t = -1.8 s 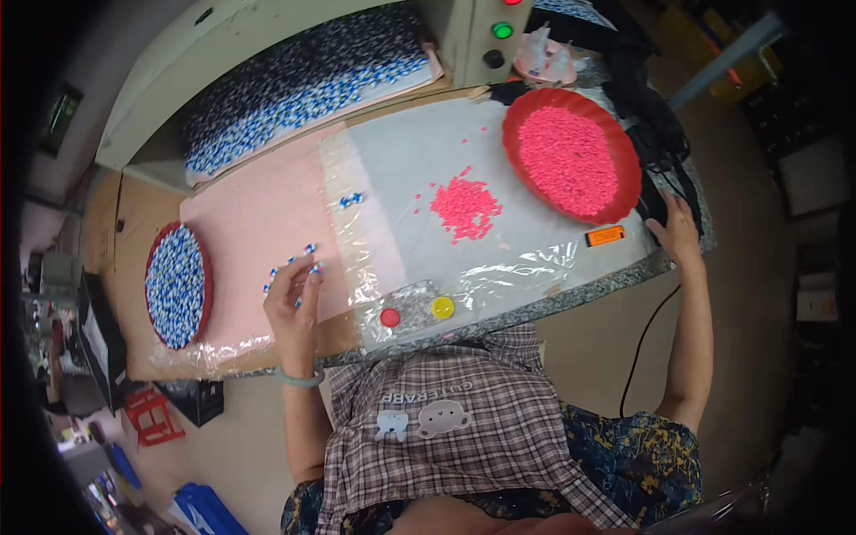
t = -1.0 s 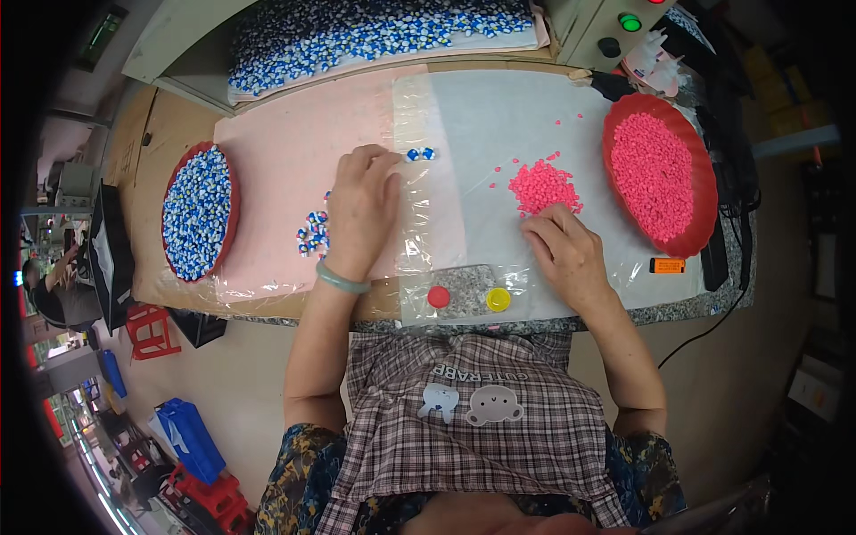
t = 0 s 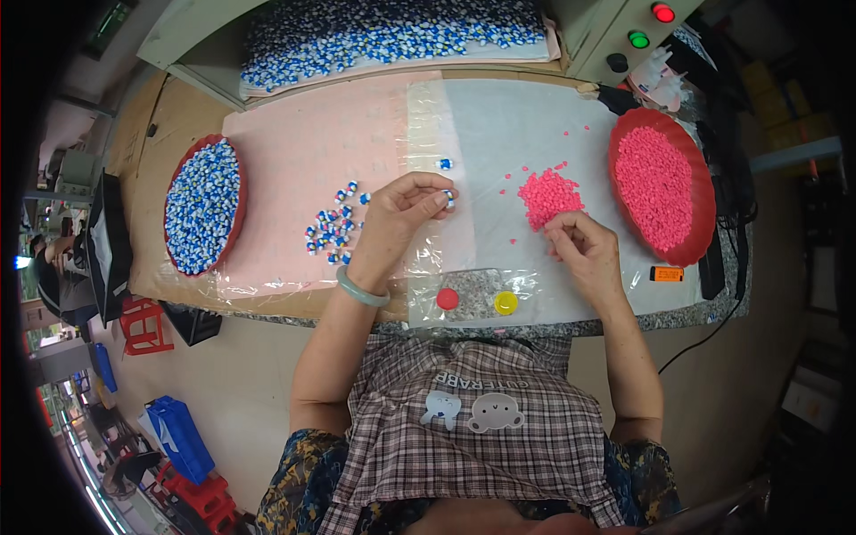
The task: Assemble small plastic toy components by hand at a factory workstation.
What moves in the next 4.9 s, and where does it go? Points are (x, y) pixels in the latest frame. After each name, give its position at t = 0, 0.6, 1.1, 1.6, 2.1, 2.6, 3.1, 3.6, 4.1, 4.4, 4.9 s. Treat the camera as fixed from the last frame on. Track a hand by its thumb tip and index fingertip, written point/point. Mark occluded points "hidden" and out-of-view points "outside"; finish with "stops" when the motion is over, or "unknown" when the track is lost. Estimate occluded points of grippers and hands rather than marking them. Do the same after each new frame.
small blue and white toy figure: (448, 198) (448, 229) (465, 251) (500, 293) (494, 295) (494, 295) (487, 278) (481, 276) (489, 284) stops
tiny pink plastic piece: hidden hidden (524, 255) (518, 298) (515, 297) (515, 299) (530, 299) (521, 306) (525, 304) (519, 294) (535, 291)
left hand: (443, 197)/(450, 182) (444, 230)/(453, 218) (463, 256)/(472, 243) (504, 301)/(511, 291) (505, 300)/(503, 296) (506, 303)/(506, 298) (488, 286)/(492, 275) (478, 284)/(487, 267) (483, 288)/(489, 272) (491, 293)/(496, 275) (490, 294)/(501, 283)
right hand: (552, 234)/(550, 230) (519, 255)/(513, 247) (528, 251)/(528, 248) (522, 295)/(536, 280) (520, 301)/(519, 290) (522, 299)/(524, 294) (535, 302)/(536, 296) (528, 306)/(528, 300) (534, 309)/(534, 301) (523, 296)/(524, 289) (537, 292)/(539, 284)

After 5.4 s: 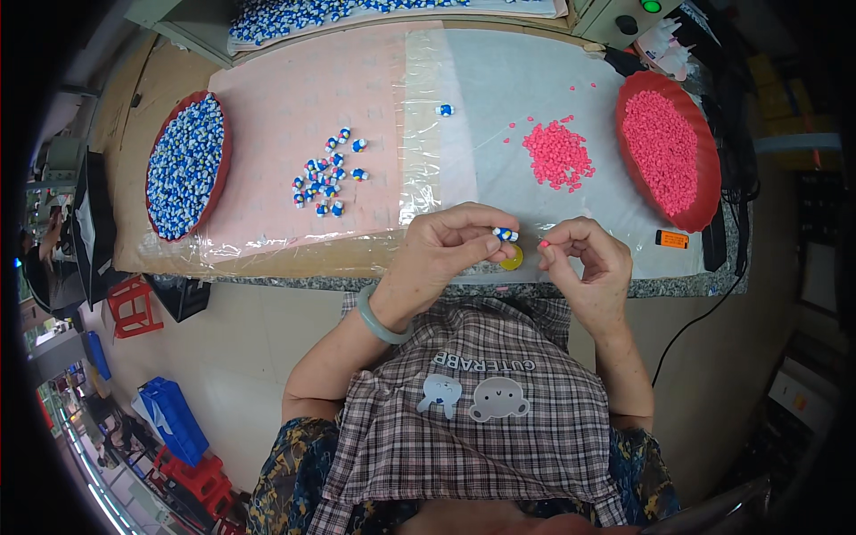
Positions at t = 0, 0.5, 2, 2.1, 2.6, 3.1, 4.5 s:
small blue and white toy figure: (506, 234) (512, 237) (385, 175) (354, 172) hidden hidden hidden
small blue and white toy figure: (445, 110) (445, 110) (445, 110) (445, 110) (445, 110) (434, 119) (503, 251)
tiny pink plastic piece: (544, 243) (523, 241) hidden hidden hidden hidden hidden
tiny pink plastic piece: hidden hidden hidden hidden hidden (575, 196) (530, 251)
left hand: (498, 237)/(512, 224) (506, 246)/(513, 224) (382, 183)/(381, 160) (350, 180)/(350, 163) (433, 121)/(442, 104) (432, 126)/(444, 110) (526, 254)/(519, 250)
right hand: (546, 247)/(550, 238) (529, 244)/(533, 237) (589, 207)/(588, 197) (585, 199)/(584, 190) (583, 201)/(586, 196) (583, 202)/(580, 193) (532, 255)/(533, 247)

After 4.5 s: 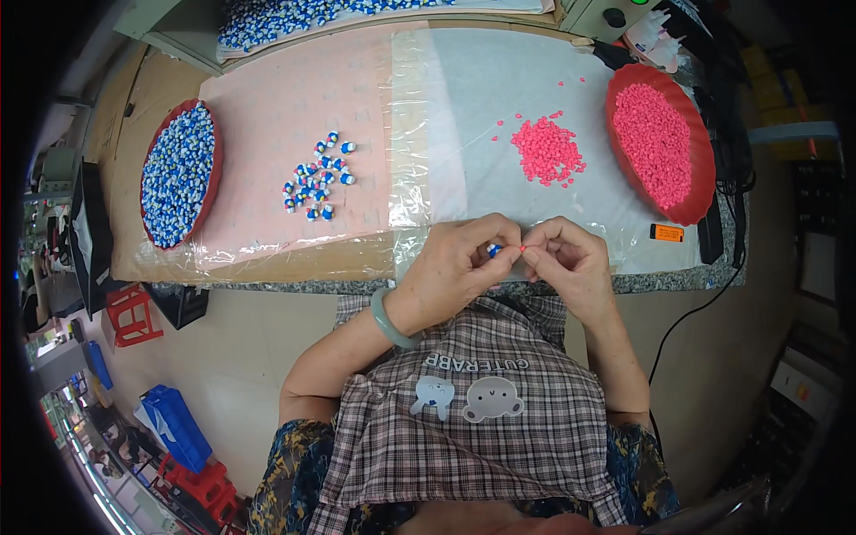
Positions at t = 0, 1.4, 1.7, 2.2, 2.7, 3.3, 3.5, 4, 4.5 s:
small blue and white toy figure: (494, 250) (481, 230) (486, 236) (502, 242) (507, 244) (505, 251) (397, 184) hidden hidden
left hand: (517, 252)/(510, 249) (477, 238)/(489, 222) (480, 243)/(490, 227) (493, 249)/(501, 231) (501, 253)/(506, 231) (496, 257)/(503, 237) (392, 190)/(396, 170) (360, 163)/(363, 142) (369, 45)/(354, 17)
right hand: (523, 252)/(525, 245) (523, 261)/(527, 256) (526, 262)/(527, 256) (528, 253)/(533, 246) (522, 250)/(524, 240) (516, 255)/(519, 249) (569, 209)/(568, 198) (575, 186)/(577, 180) (571, 195)/(574, 194)

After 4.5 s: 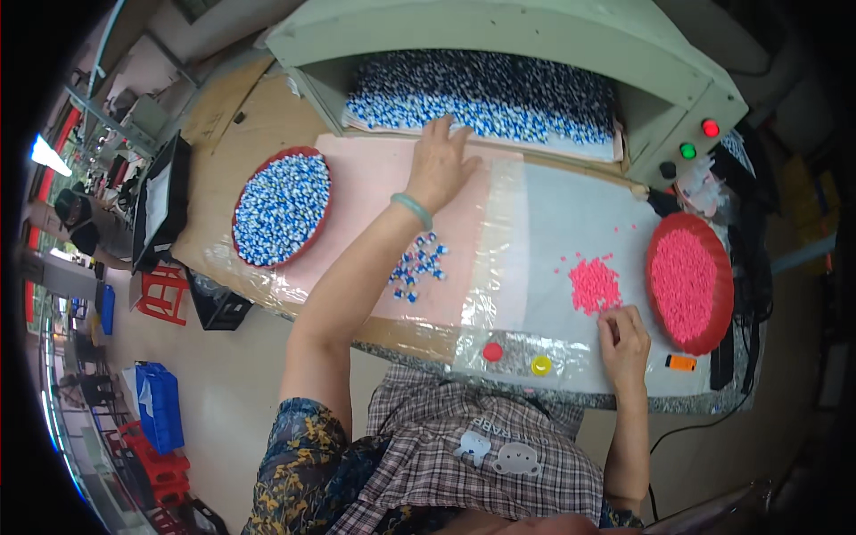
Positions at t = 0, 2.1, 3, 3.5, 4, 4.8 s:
small blue and white toy figure: hidden hidden (554, 280) (557, 340) stops
left hand: (475, 161)/(469, 132) (548, 252)/(558, 233) (548, 290)/(560, 279) (550, 345)/(562, 336) (563, 346)/(567, 338) (559, 346)/(561, 341)
right hand: (607, 321)/(609, 321) (605, 318)/(608, 318) (603, 319)/(603, 313) (601, 329)/(606, 327) (576, 348)/(585, 338) (571, 348)/(573, 339)

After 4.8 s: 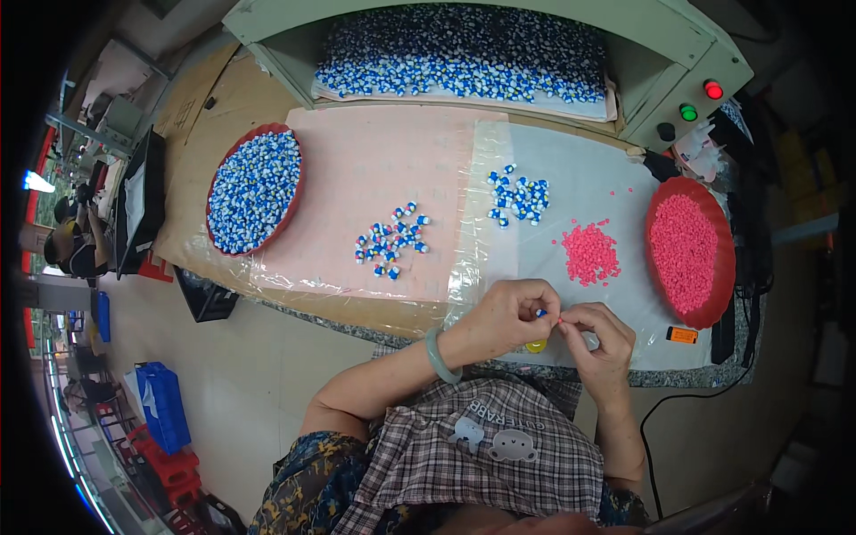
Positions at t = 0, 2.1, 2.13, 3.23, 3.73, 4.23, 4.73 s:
small blue and white toy figure: (542, 313) (519, 294) (516, 292) (524, 308) (536, 321) (541, 329) (542, 336)
tiny pink plastic piece: (560, 321) (546, 347) (546, 347) (548, 344) (545, 324) (547, 330) hidden
left hand: (551, 321)/(552, 316) (515, 303)/(526, 289) (512, 299)/(523, 286) (516, 316)/(525, 299) (530, 329)/(538, 312) (534, 333)/(542, 322) (536, 340)/(542, 330)
right hand: (564, 323)/(566, 314) (553, 349)/(557, 343) (553, 349)/(556, 343) (558, 346)/(558, 340) (552, 327)/(553, 319) (549, 329)/(554, 324) (548, 334)/(564, 320)

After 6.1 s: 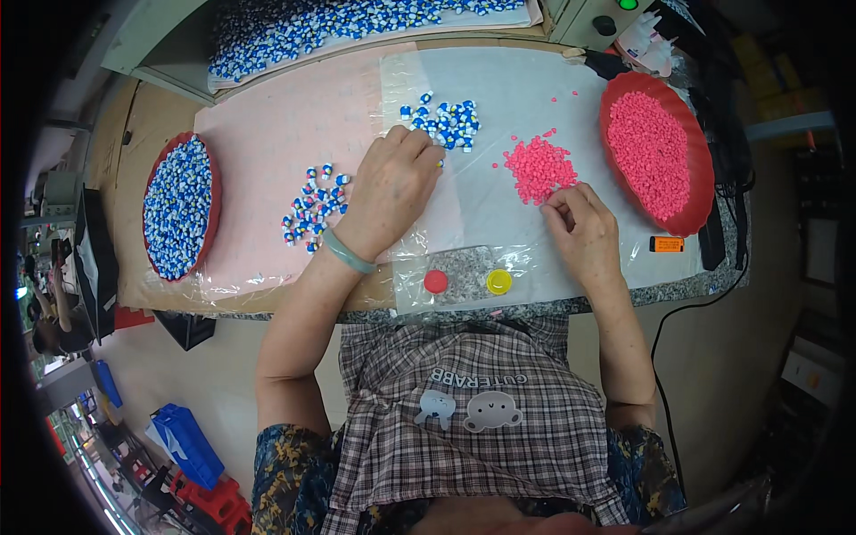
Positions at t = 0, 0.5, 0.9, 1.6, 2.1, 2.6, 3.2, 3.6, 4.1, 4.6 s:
small blue and white toy figure: (440, 163) (451, 204) (479, 224) (503, 248) (499, 254) (498, 255) (501, 258) (493, 256) stops
tiny pink plastic piece: hidden (557, 211) (556, 215) (542, 246) (522, 256) (520, 256) (531, 265) (518, 282) (513, 283) (522, 284)
left hand: (434, 171)/(440, 157) (449, 213)/(455, 197) (473, 234)/(491, 214) (500, 247)/(510, 238) (512, 260)/(513, 251) (512, 261)/(511, 260) (505, 273)/(506, 256) (488, 269)/(499, 249) (481, 268)/(489, 247) (487, 271)/(492, 251)
right hand: (552, 208)/(557, 202) (563, 214)/(567, 213) (562, 215)/(550, 203) (543, 248)/(547, 240) (522, 260)/(530, 244) (525, 259)/(529, 249) (536, 269)/(541, 261) (526, 286)/(528, 278) (523, 290)/(522, 280) (530, 286)/(532, 281)

